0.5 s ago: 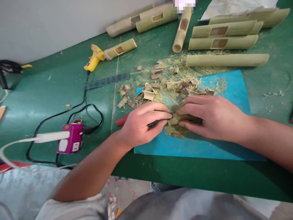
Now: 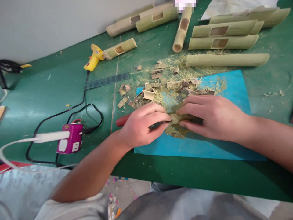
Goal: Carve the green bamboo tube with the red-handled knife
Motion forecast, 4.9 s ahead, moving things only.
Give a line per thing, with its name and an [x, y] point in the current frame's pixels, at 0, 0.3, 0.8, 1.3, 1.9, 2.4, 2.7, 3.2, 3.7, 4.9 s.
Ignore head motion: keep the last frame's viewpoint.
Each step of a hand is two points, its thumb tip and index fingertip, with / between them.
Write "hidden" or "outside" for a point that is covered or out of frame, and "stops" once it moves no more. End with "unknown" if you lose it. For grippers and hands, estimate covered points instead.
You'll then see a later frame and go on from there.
red-handled knife: [123, 122] [123, 121] [122, 122] [146, 121] [122, 122] stops
left hand: [168, 123]/[171, 120] [169, 125]/[172, 122] [169, 122]/[171, 118] [163, 117]/[162, 117] [168, 123]/[171, 121] [167, 124]/[173, 121] [165, 122]/[172, 118] [167, 121]/[173, 119] [164, 121]/[170, 119] [167, 126]/[172, 123]

